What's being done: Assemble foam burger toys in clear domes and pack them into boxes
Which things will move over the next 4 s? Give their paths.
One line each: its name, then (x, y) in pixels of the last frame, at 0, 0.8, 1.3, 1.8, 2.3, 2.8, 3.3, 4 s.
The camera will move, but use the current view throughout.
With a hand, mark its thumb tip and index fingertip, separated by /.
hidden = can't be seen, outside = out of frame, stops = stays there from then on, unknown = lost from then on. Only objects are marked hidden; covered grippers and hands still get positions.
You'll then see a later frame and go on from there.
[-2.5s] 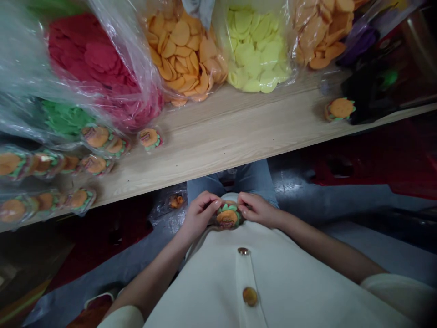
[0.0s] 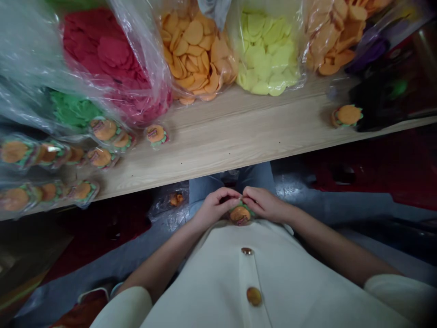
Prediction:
foam burger in clear dome: (240, 214) (243, 216) (247, 194) (238, 169) (235, 209) (240, 212) (242, 218) (234, 171)
left hand: (238, 201)/(240, 196) (237, 204)/(238, 205) (241, 193)/(239, 179) (224, 170)/(225, 167) (230, 199)/(234, 196) (230, 207)/(229, 205) (239, 215)/(245, 210) (223, 158)/(225, 160)
right hand: (244, 199)/(247, 203) (248, 203)/(256, 206) (255, 178)/(258, 185) (253, 162)/(254, 172) (252, 207)/(254, 209) (255, 213)/(261, 218) (251, 218)/(254, 222) (249, 171)/(245, 179)

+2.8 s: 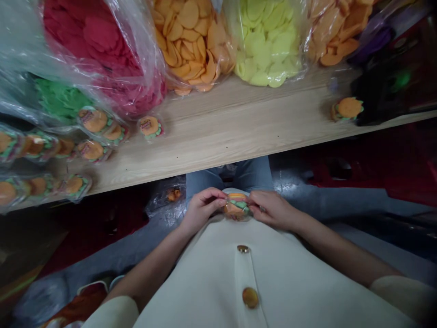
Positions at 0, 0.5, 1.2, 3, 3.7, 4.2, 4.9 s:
foam burger in clear dome: (236, 206) (239, 212) (231, 164) (266, 116) (241, 125) (228, 118) (28, 224)
left hand: (227, 201)/(226, 199) (236, 209)/(242, 204) (219, 151)/(221, 153) (258, 109)/(259, 107) (232, 125)/(230, 118) (219, 124)/(210, 117) (1, 230)/(21, 222)
right hand: (252, 207)/(257, 212) (247, 212)/(251, 216) (246, 165)/(243, 173) (378, 124)/(367, 130) (258, 147)/(266, 120) (255, 149)/(250, 148) (211, 180)/(207, 179)

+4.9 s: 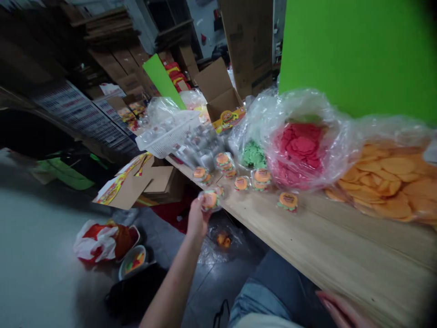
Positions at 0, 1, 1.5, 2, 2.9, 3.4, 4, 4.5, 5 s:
foam burger in clear dome: (209, 200) (199, 165) (199, 165) (199, 165) hidden hidden hidden hidden hidden
foam burger in clear dome: (289, 200) (289, 200) (284, 207) (249, 204) (291, 198) stops
left hand: (204, 194)/(206, 195) (273, 207)/(262, 193) (299, 222)/(272, 192) (264, 219)/(235, 189) (378, 288)/(370, 266) outside outside outside outside
right hand: (325, 306)/(315, 295) outside outside (375, 311)/(365, 302) unknown

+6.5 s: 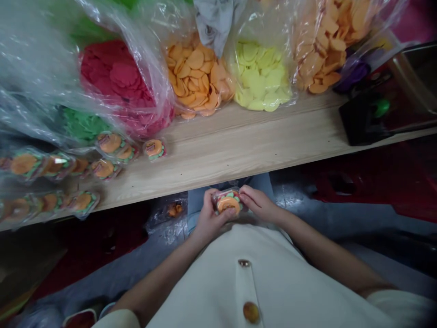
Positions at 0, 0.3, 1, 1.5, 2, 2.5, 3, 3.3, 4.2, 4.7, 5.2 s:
foam burger toy: (229, 204) (230, 221) (234, 215) (233, 219) (240, 225) (244, 231) (236, 205) (237, 215) (249, 219) (247, 213) (249, 214)
clear plastic dome lid: (229, 205) (230, 222) (234, 216) (231, 221) (238, 227) (243, 231) (235, 206) (235, 217) (247, 220) (246, 214) (247, 215)
left hand: (235, 211)/(222, 196) (227, 215)/(230, 209) (224, 202)/(224, 202) (218, 212)/(222, 210) (236, 217)/(238, 210) (244, 216)/(244, 217) (237, 215)/(236, 196) (234, 227)/(232, 207) (240, 213)/(239, 209) (237, 208)/(237, 207) (236, 209)/(237, 207)
right hand: (240, 197)/(242, 204) (239, 213)/(243, 218) (245, 205)/(247, 207) (243, 217)/(245, 223) (242, 219)/(245, 221) (250, 222)/(255, 227) (254, 200)/(253, 204) (243, 210)/(249, 213) (246, 206)/(254, 213) (256, 203)/(257, 211) (246, 197)/(255, 205)

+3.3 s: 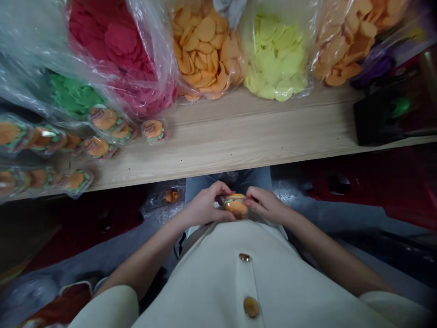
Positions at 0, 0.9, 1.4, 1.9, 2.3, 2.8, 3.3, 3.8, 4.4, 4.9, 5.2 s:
foam burger toy: (236, 206) (247, 210) (246, 204) (247, 206) (240, 210) (239, 168) (239, 167) (227, 168) (234, 219) (232, 186) (251, 160)
clear plastic dome lid: (236, 208) (247, 211) (246, 205) (247, 206) (240, 211) (239, 167) (239, 166) (227, 168) (234, 221) (232, 186) (252, 159)
left hand: (234, 217)/(233, 197) (241, 204)/(239, 200) (238, 198)/(237, 197) (237, 200)/(238, 197) (237, 195)/(239, 196) (226, 156)/(226, 158) (223, 158)/(226, 159) (211, 173)/(211, 176) (238, 208)/(240, 207) (228, 167)/(228, 173) (253, 158)/(244, 142)
right hand: (244, 201)/(250, 204) (246, 198)/(254, 205) (258, 195)/(257, 203) (247, 188)/(255, 197) (251, 201)/(253, 208) (255, 168)/(251, 177) (254, 175)/(249, 178) (247, 173)/(245, 176) (243, 212)/(243, 215) (248, 180)/(247, 186) (270, 159)/(264, 166)

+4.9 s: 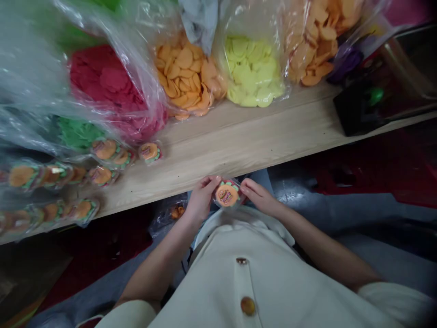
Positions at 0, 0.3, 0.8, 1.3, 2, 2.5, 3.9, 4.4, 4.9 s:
foam burger toy: (227, 194) (241, 167) (249, 143) (250, 144) (248, 145) (232, 150) hidden (195, 138) (333, 102)
clear plastic dome lid: (227, 194) (241, 166) (249, 142) (250, 144) (248, 143) (232, 149) hidden (195, 137) (334, 98)
open printed cardboard box: hidden hidden hidden hidden hidden outside hidden hidden (209, 138)
left hand: (220, 177)/(222, 182) (241, 165)/(233, 152) (252, 143)/(244, 140) (252, 146)/(244, 141) (244, 139)/(239, 138) (228, 149)/(224, 143) unknown
right hand: (241, 187)/(242, 193) (258, 164)/(255, 171) (386, 114)/(380, 119) (395, 107)/(390, 112) (271, 161)/(270, 143) (248, 164)/(256, 139) unknown

